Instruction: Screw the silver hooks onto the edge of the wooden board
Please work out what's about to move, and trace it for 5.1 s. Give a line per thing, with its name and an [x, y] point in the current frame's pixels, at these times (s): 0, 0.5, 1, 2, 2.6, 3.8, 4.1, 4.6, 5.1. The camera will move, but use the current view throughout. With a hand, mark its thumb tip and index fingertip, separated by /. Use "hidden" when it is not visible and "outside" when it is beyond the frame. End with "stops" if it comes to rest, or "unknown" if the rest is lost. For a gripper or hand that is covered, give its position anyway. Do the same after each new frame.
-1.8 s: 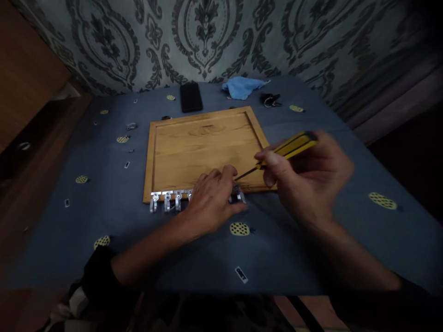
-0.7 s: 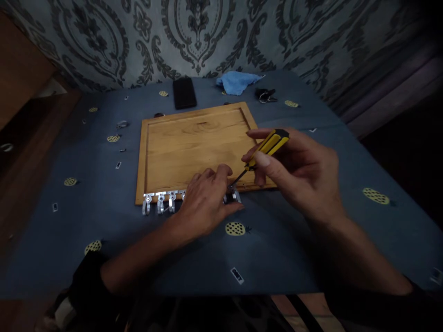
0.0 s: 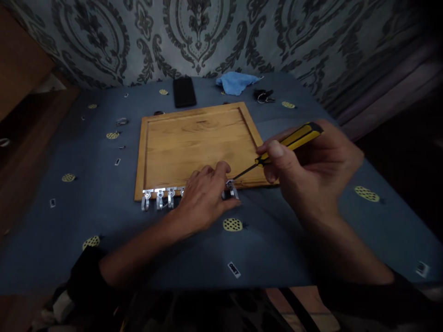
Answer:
yellow and black screwdriver: [282, 148] [264, 152] [263, 156] [261, 154] [289, 148] [262, 156] [261, 159] [265, 165] [267, 159]
right hand: [256, 142]/[270, 154] [239, 153]/[256, 158] [241, 156]/[253, 159] [247, 153]/[250, 150] [267, 145]/[284, 154] [242, 159]/[249, 157] [234, 160]/[257, 166] [246, 157]/[268, 169] [244, 154]/[267, 166]

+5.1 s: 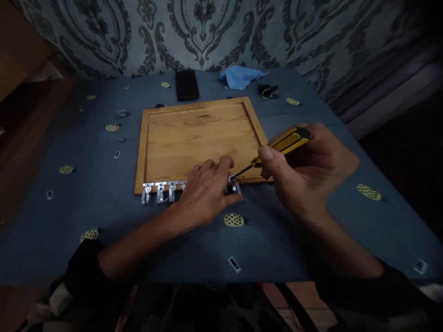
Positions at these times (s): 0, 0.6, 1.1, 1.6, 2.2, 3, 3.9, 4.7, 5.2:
yellow and black screwdriver: [276, 150] [269, 147] [268, 150] [274, 148] [262, 148] hidden [268, 155] [298, 148] [272, 151]
right hand: [252, 145]/[275, 158] [246, 155]/[251, 149] [240, 154]/[249, 153] [248, 148]/[257, 152] [251, 149]/[246, 141] unknown

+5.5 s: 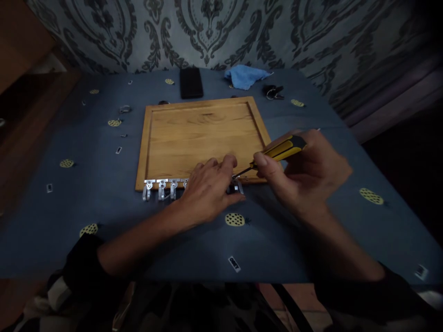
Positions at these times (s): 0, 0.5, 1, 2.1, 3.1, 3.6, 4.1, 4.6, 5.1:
yellow and black screwdriver: [274, 155] [273, 151] [290, 150] [272, 150] [279, 149] [272, 148] [274, 150] [274, 153] [281, 151]
right hand: [248, 155]/[266, 160] [250, 153]/[252, 156] [262, 148]/[264, 150] [254, 152]/[254, 149] [257, 145]/[268, 158] [245, 152]/[259, 156] [252, 152]/[256, 155] [256, 149]/[255, 155] [263, 145]/[261, 155]

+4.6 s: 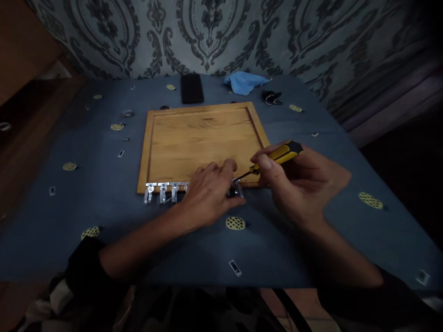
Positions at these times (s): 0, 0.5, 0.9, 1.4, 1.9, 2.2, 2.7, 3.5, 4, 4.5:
yellow and black screwdriver: [273, 159] [280, 156] [276, 157] [270, 170] [269, 158] [270, 158] [274, 157] [278, 157] [275, 163] [273, 159]
right hand: [256, 154]/[255, 160] [262, 151]/[261, 160] [256, 153]/[258, 162] [242, 172]/[250, 179] [257, 159]/[251, 156] [252, 158]/[258, 166] [256, 151]/[261, 155] [257, 152]/[264, 159] [251, 163]/[257, 164] [255, 155]/[259, 159]

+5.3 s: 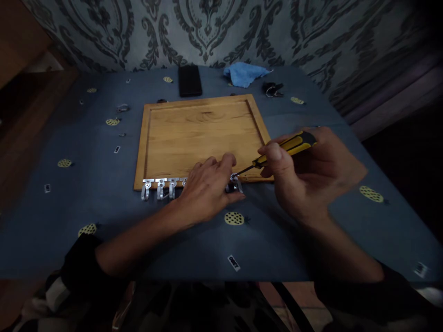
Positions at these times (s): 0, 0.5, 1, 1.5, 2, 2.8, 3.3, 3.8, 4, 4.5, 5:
yellow and black screwdriver: [280, 152] [272, 151] [274, 150] [283, 154] [276, 156] [268, 146] [279, 150] [276, 148] [273, 147] [267, 147] [268, 146]
right hand: [262, 148]/[264, 152] [257, 150]/[255, 149] [260, 145]/[264, 154] [269, 150]/[267, 153] [261, 150]/[262, 159] [251, 148]/[256, 148] [260, 148]/[277, 147] [251, 150]/[271, 149] [248, 151]/[268, 151] [248, 152]/[251, 140] [246, 149]/[259, 159]

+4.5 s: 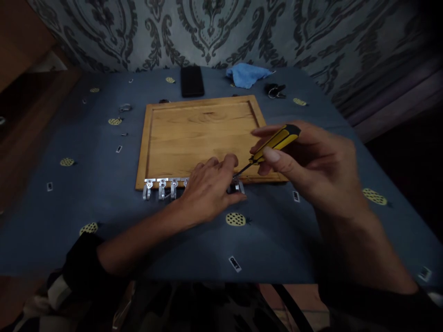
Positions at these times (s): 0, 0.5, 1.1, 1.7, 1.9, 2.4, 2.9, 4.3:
yellow and black screwdriver: [271, 148] [271, 146] [287, 147] [274, 149] stops
right hand: [251, 153]/[254, 140] [249, 149]/[262, 159] [268, 146]/[273, 154] [255, 147]/[271, 165] [248, 153]/[260, 150] [247, 153]/[252, 153] [246, 151]/[255, 155] [244, 160]/[251, 156]

